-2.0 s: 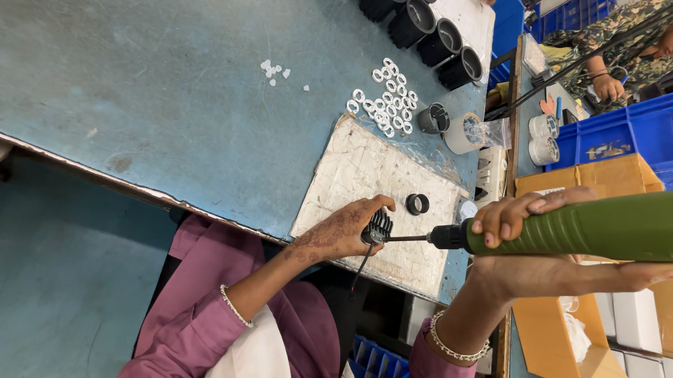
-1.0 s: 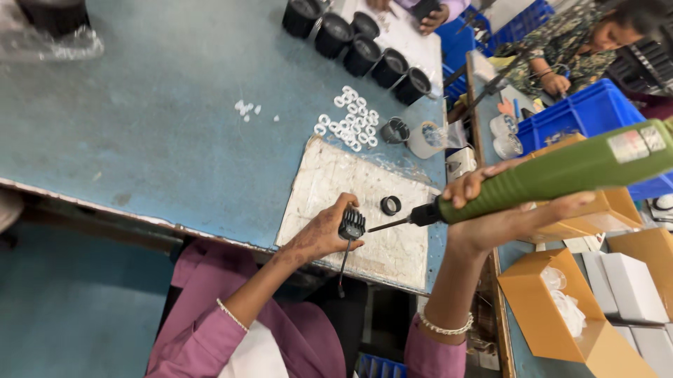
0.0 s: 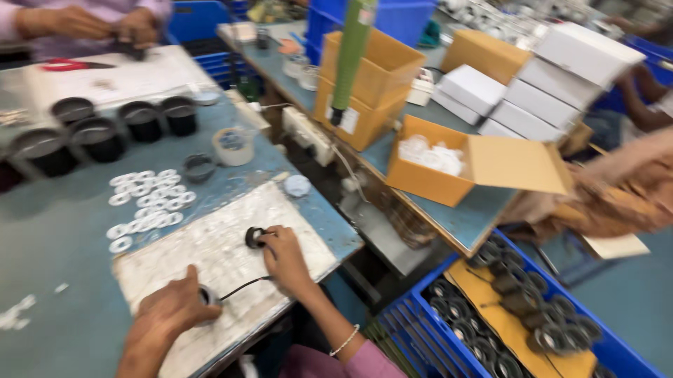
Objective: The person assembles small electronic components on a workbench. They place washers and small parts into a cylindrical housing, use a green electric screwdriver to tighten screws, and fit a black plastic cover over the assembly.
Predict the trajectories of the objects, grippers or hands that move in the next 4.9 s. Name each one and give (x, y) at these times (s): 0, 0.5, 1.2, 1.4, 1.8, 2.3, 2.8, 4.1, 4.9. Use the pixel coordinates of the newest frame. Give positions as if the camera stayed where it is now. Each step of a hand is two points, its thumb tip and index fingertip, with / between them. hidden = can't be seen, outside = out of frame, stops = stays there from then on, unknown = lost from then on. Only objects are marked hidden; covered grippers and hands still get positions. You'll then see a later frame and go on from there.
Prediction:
grey finned lamp housing with wire: (206, 302) (211, 298) (241, 287) (243, 290) (248, 297) (248, 298) (247, 296) (242, 300) (248, 299)
small black plastic reflector ring: (256, 237) (273, 232) (276, 251) (261, 264) (261, 285) (261, 286) (262, 285) (257, 289) (261, 284)
left hand: (218, 313)/(189, 274) (237, 306)/(202, 281) (269, 297)/(238, 270) (270, 300)/(238, 271) (268, 307)/(239, 274) (263, 304)/(242, 278) stops
right hand: (264, 248)/(258, 239) (273, 243)/(276, 236) (281, 262)/(264, 241) (266, 281)/(250, 251) (257, 308)/(247, 275) (248, 303)/(270, 286) (249, 302)/(267, 285) (240, 315)/(243, 279) (244, 287)/(263, 280)

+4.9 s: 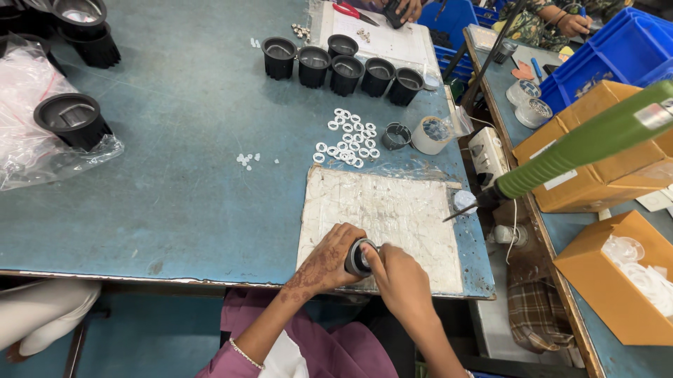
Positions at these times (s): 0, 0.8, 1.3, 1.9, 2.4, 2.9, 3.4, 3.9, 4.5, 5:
grey finned lamp housing with wire: (357, 259) (359, 258) (358, 257) (356, 258) (356, 256) (355, 256) (355, 258) (358, 263) (371, 267) (357, 257)
left hand: (364, 271)/(365, 239) (364, 272)/(365, 238) (361, 273)/(363, 239) (362, 272)/(363, 238) (361, 273)/(361, 238) (361, 273)/(360, 234) (365, 277)/(363, 240) (368, 276)/(369, 246) (374, 279)/(381, 249) (369, 278)/(359, 239)
right hand: (363, 249)/(376, 255) (361, 253)/(378, 259) (359, 252)/(379, 261) (355, 250)/(372, 254) (357, 251)/(375, 250) (355, 262)/(372, 246) (356, 269)/(370, 249) (356, 262)/(373, 259) (379, 256)/(382, 260) (373, 234)/(374, 248)

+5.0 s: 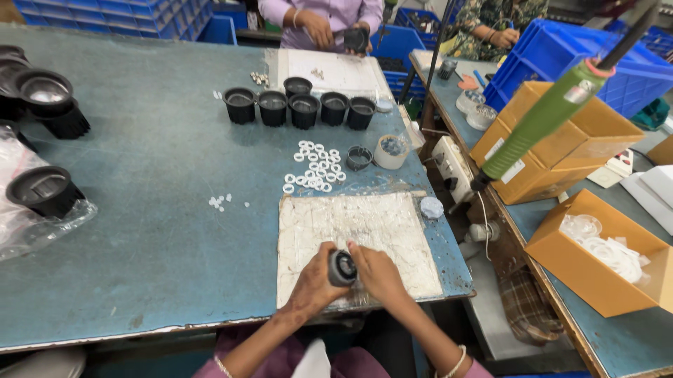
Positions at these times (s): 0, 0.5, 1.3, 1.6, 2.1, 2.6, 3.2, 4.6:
grey finned lamp housing with wire: (341, 269) (323, 257) (322, 255) (322, 255) (327, 254) (326, 252) (326, 252) (342, 279)
small black plastic reflector ring: (345, 265) (324, 253) (322, 252) (323, 253) (330, 249) (328, 250) (328, 249) hidden
dark grey cylindrical cover: (359, 159) (355, 156) (383, 246) (385, 246) (336, 235) (326, 241) (324, 241) (330, 258)
left hand: (355, 287)/(339, 251) (339, 271)/(321, 238) (339, 271)/(317, 237) (339, 272)/(318, 237) (342, 268)/(323, 236) (340, 267)/(324, 234) (341, 269)/(325, 232) (331, 245)/(339, 244)
right hand: (352, 244)/(356, 258) (348, 165)/(350, 151) (385, 265)/(386, 237) (398, 262)/(393, 254) (324, 262)/(337, 221) (316, 267)/(320, 223) (325, 270)/(315, 220) (332, 294)/(345, 253)

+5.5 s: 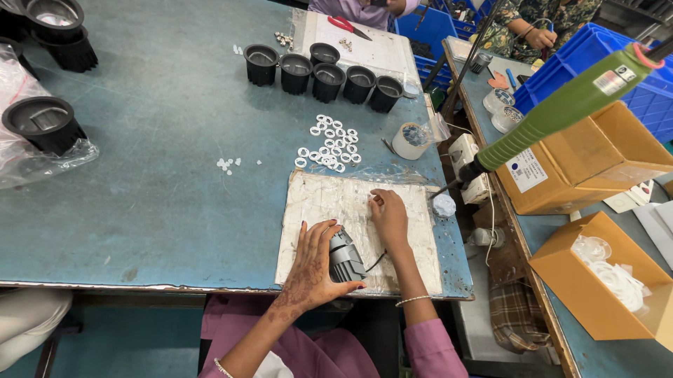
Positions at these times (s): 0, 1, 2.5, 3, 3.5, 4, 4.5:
left hand: (364, 288)/(337, 224) (353, 268)/(352, 232) (348, 266)/(350, 227) stops
right hand: (371, 202)/(373, 194) (373, 202)/(374, 199) (350, 246)/(347, 238) (352, 247)/(350, 240) (354, 253)/(350, 242) (353, 253)/(344, 240) (356, 251)/(351, 238)

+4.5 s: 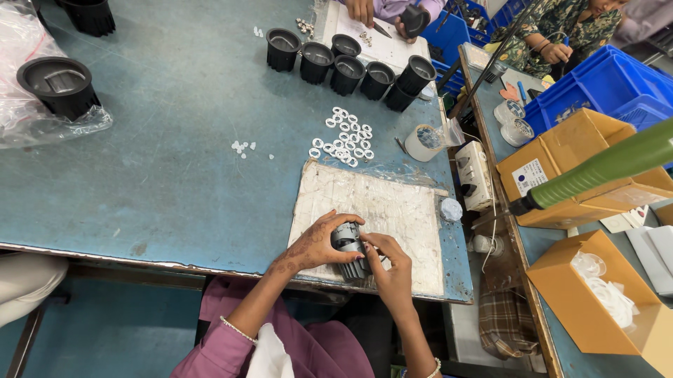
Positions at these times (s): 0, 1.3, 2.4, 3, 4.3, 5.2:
green electric screwdriver: (602, 166) (602, 166) (454, 144) (447, 150) (465, 159) (463, 166)
dark grey cylindrical cover: (346, 236) (336, 239) (332, 237) (334, 238) hidden hidden
left hand: (360, 261)/(362, 223) (350, 266)/(352, 228) (347, 263)/(350, 224) (347, 264)/(350, 225) (371, 291)/(344, 214) (364, 283)/(347, 221)
right hand: (368, 247)/(363, 234) (582, 178)/(604, 154) (504, 169)/(424, 153) (498, 173)/(419, 159) (506, 180)/(427, 163) (503, 189)/(423, 168)

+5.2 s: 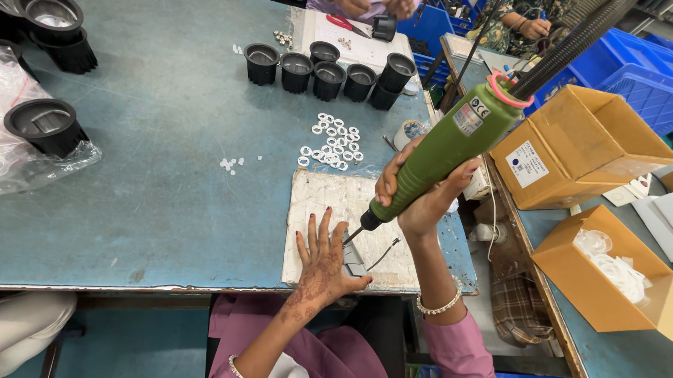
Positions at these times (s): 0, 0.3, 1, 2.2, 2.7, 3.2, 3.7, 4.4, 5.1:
green electric screwdriver: (442, 155) (433, 158) (436, 154) (622, 124) stops
grey finned lamp housing with wire: (352, 260) (352, 259) (355, 255) (360, 269) (384, 285) (371, 278) (339, 258) stops
dark grey cylindrical cover: hidden (344, 235) (348, 232) (351, 244) (384, 248) (367, 246) (334, 233) stops
left hand: (367, 283)/(343, 222) (367, 279)/(342, 220) (369, 274)/(346, 216) (366, 284)/(363, 239) (401, 326)/(378, 234) (376, 306)/(366, 230) (347, 280)/(330, 216) (352, 286)/(325, 214) (355, 284)/(333, 218)
right hand: (482, 174)/(405, 162) (469, 181)/(396, 166) (469, 180)/(398, 161) (447, 231)/(472, 211) (410, 267)/(382, 258) (385, 260)/(357, 258) (369, 227)/(371, 216) (360, 190)/(360, 186) (376, 193)/(376, 188)

